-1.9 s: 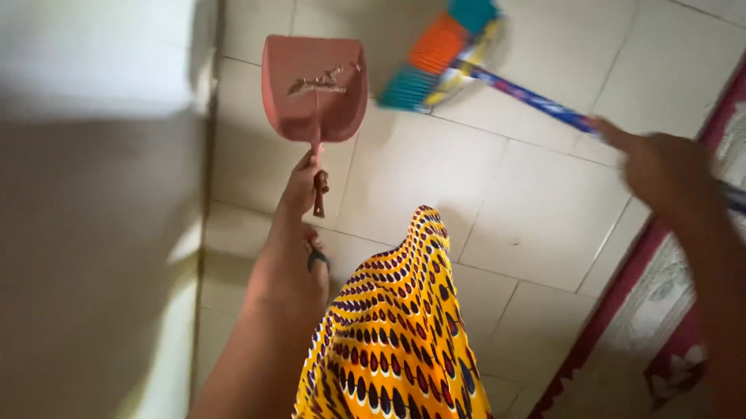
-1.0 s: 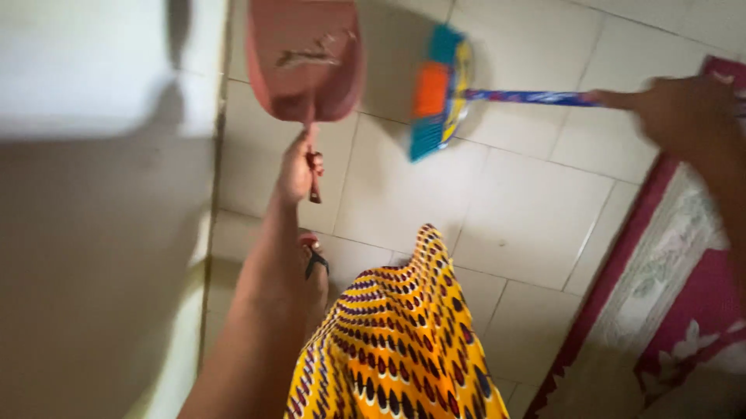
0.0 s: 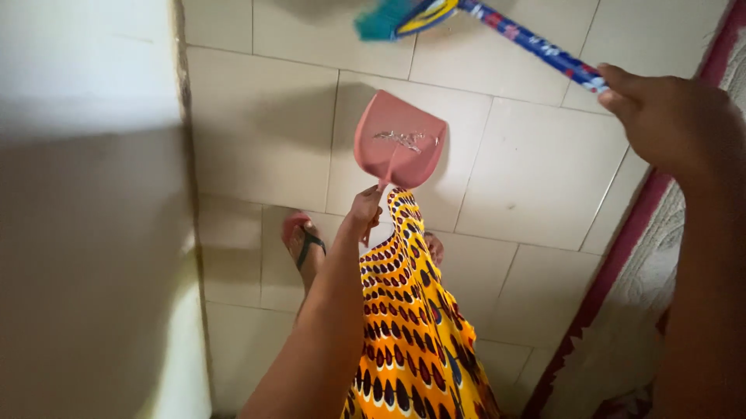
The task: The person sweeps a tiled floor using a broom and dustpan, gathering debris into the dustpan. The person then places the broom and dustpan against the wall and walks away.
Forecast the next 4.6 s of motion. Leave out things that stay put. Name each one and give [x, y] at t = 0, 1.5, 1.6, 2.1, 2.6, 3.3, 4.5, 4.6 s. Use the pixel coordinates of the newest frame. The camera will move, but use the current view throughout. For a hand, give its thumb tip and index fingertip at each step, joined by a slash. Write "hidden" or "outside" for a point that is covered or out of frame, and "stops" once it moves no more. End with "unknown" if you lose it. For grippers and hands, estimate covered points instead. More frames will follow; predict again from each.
pink plastic dustpan: [400, 143] [393, 21] [375, 11] outside outside outside outside outside
broom with blue floral handle and teal-orange bristles: [554, 56] [620, 77] [688, 68] [545, 129] [410, 188] [438, 116] [431, 27] [443, 11]
left hand: [381, 183]/[379, 184] [364, 101]/[377, 93] [358, 93]/[368, 89] [290, 84]/[301, 70] outside outside outside outside
right hand: [608, 90]/[602, 68] [675, 233]/[673, 205] [689, 207]/[715, 171] [565, 223]/[569, 219] [379, 184]/[369, 174] [393, 120]/[421, 130] [426, 23]/[422, 25] [440, 14]/[443, 23]

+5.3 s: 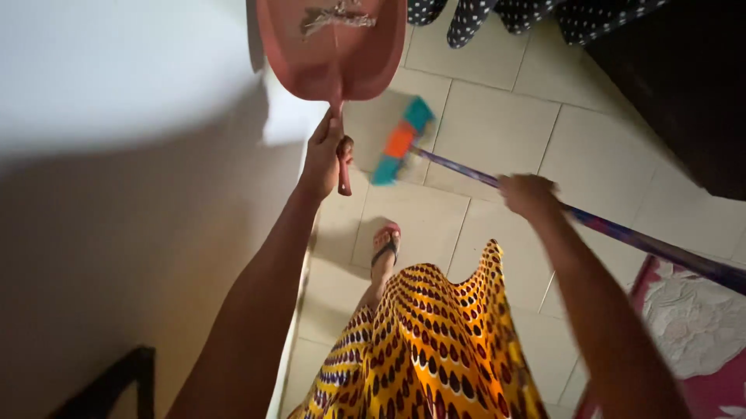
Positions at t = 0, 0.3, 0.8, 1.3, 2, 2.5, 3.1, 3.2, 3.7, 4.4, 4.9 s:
pink plastic dustpan: [333, 42] [324, 50] [291, 21] [283, 39] [354, 39] [379, 47] [388, 42] [369, 37] [362, 44] [483, 78] [479, 65]
broom with blue floral handle and teal-orange bristles: [507, 185] [487, 175] [503, 146] [482, 45] [559, 193] [558, 134] [551, 244] [549, 211] [503, 241] [594, 169] [527, 290]
left hand: [336, 121]/[335, 105] [338, 127]/[336, 110] [311, 109]/[323, 110] [313, 122]/[321, 103] [369, 127]/[364, 107] [380, 129]/[382, 112] [388, 127]/[384, 108] [375, 127]/[371, 107] [366, 129]/[364, 110] [448, 145]/[453, 133] [450, 133]/[455, 117]
right hand: [504, 185]/[504, 186] [486, 176]/[473, 172] [495, 142]/[490, 137] [475, 44]/[474, 40] [569, 189]/[564, 181] [550, 119]/[543, 109] [555, 251]/[548, 237] [548, 216]/[543, 203] [503, 244]/[498, 233] [589, 163]/[584, 189] [533, 299]/[525, 290]

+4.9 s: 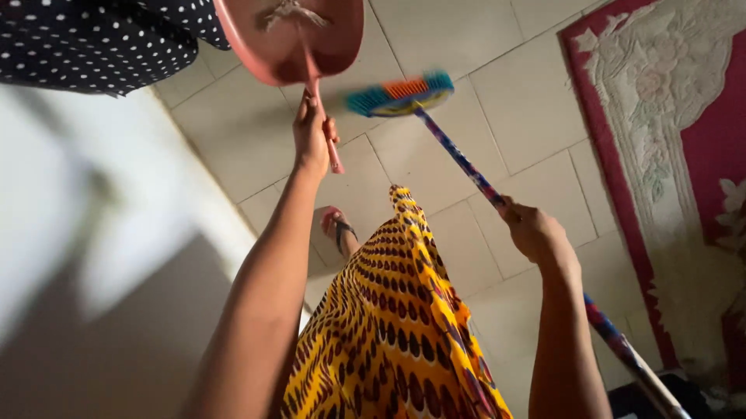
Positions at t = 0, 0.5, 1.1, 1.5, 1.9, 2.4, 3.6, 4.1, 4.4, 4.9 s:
pink plastic dustpan: [294, 30] [261, 97] [241, 151] [227, 157] [213, 166] [189, 178] [220, 91] [301, 84] [301, 97] [293, 118]
broom with blue floral handle and teal-orange bristles: [495, 200] [432, 127] [412, 132] [481, 145] [435, 178] [494, 170] [474, 182] [470, 114] [476, 193] [532, 237]
left hand: [314, 98]/[318, 85] [296, 131]/[293, 117] [276, 184]/[275, 164] [270, 203]/[263, 190] [255, 203]/[251, 191] [249, 218]/[244, 206] [267, 147]/[269, 141] [328, 140]/[325, 129] [335, 148]/[328, 131] [324, 172]/[319, 157]
right hand: [501, 205]/[500, 203] [437, 123]/[440, 129] [411, 135]/[393, 126] [487, 150]/[484, 143] [428, 182]/[431, 183] [497, 174]/[491, 169] [472, 181]/[480, 187] [477, 118]/[473, 131] [471, 192]/[476, 198] [542, 254]/[538, 238]

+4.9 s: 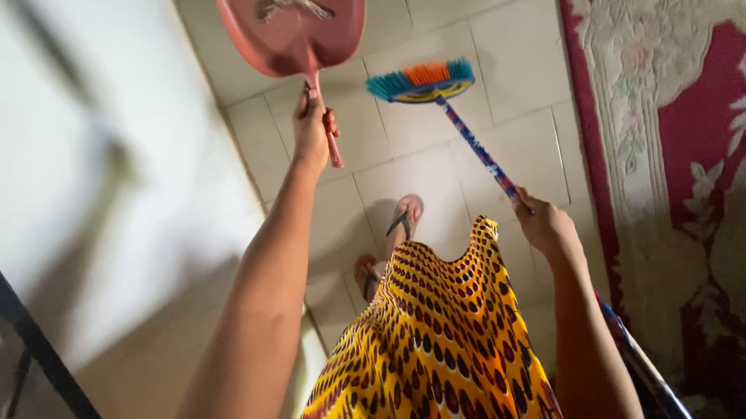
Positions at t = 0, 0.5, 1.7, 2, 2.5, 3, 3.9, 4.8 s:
pink plastic dustpan: [294, 28] [290, 70] [286, 94] [287, 107] [245, 107] [225, 95] [261, 125] [270, 156]
broom with blue floral handle and teal-orange bristles: [509, 190] [504, 128] [493, 160] [490, 133] [469, 77] [461, 104] [491, 112] [476, 134]
left hand: [316, 91]/[314, 80] [314, 123]/[319, 110] [311, 140]/[312, 128] [308, 140]/[303, 125] [275, 136]/[270, 118] [257, 130]/[253, 113] [291, 165]/[289, 150] [295, 192]/[294, 177]
right hand: [517, 206]/[515, 194] [510, 142]/[509, 153] [494, 160]/[498, 166] [490, 134]/[498, 137] [456, 77]/[455, 81] [455, 98]/[505, 110] [534, 109]/[500, 106] [499, 126]/[487, 126]

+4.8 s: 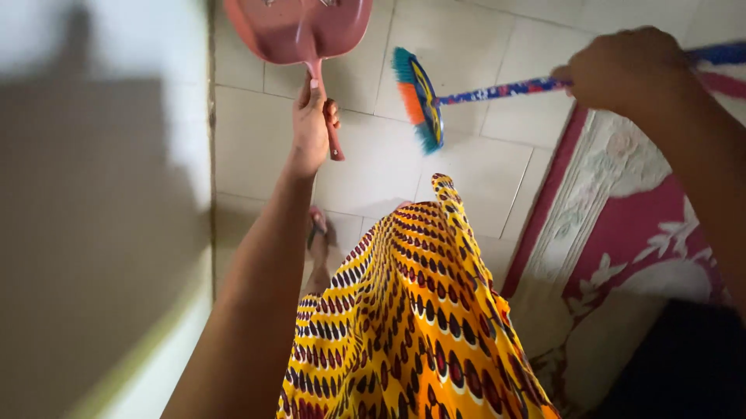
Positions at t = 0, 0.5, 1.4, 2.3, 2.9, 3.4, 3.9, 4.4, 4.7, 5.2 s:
pink plastic dustpan: [300, 23] [331, 2] [356, 5] [337, 17] [393, 10] [422, 40] [419, 44] [424, 33] [407, 43] [429, 71]
broom with blue floral handle and teal-orange bristles: [542, 85] [614, 187] [574, 68] outside outside [712, 28] outside [546, 5] [539, 3] [579, 104]
left hand: [315, 78]/[319, 62] [330, 55]/[335, 36] [354, 57]/[357, 32] [348, 89]/[346, 74] [368, 91]/[370, 82] [399, 95]/[402, 93] [398, 108]/[409, 100] [411, 96]/[419, 94] [399, 98]/[409, 99] [422, 132]/[432, 121]
right hand: [575, 83]/[559, 80] [639, 198]/[650, 198] [577, 76]/[591, 68] [613, 1]/outside unknown

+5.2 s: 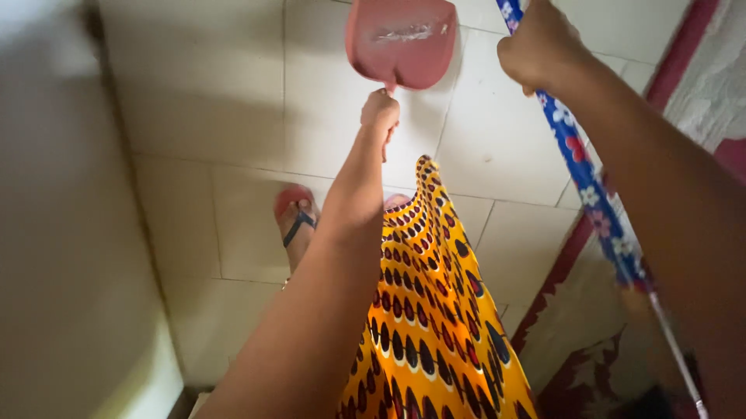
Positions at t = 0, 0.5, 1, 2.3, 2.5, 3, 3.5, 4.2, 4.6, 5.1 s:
pink plastic dustpan: [401, 41] [440, 53] [416, 26] [415, 70] [433, 57] [392, 84] [405, 87] [406, 57] [399, 94] [407, 78]
broom with blue floral handle and teal-orange bristles: [557, 116] [565, 145] [540, 122] [506, 160] [545, 113] [517, 117] [530, 165] [563, 142] [453, 176] [461, 127]
left hand: [385, 109]/[396, 99] [407, 107]/[415, 104] [397, 85]/[399, 88] [386, 115]/[401, 97] [389, 106]/[395, 92] [360, 132]/[364, 120] [377, 143]/[374, 130] [368, 120]/[372, 101] [373, 119]/[377, 102] [372, 138]/[377, 115]
right hand: [512, 35]/[531, 14] [531, 51]/[534, 78] [529, 128]/[541, 81] [508, 185]/[521, 153] [535, 122]/[552, 84] [520, 132]/[523, 95] [526, 137]/[527, 116] [555, 155]/[562, 129] [459, 229]/[459, 196] [452, 154]/[465, 125]

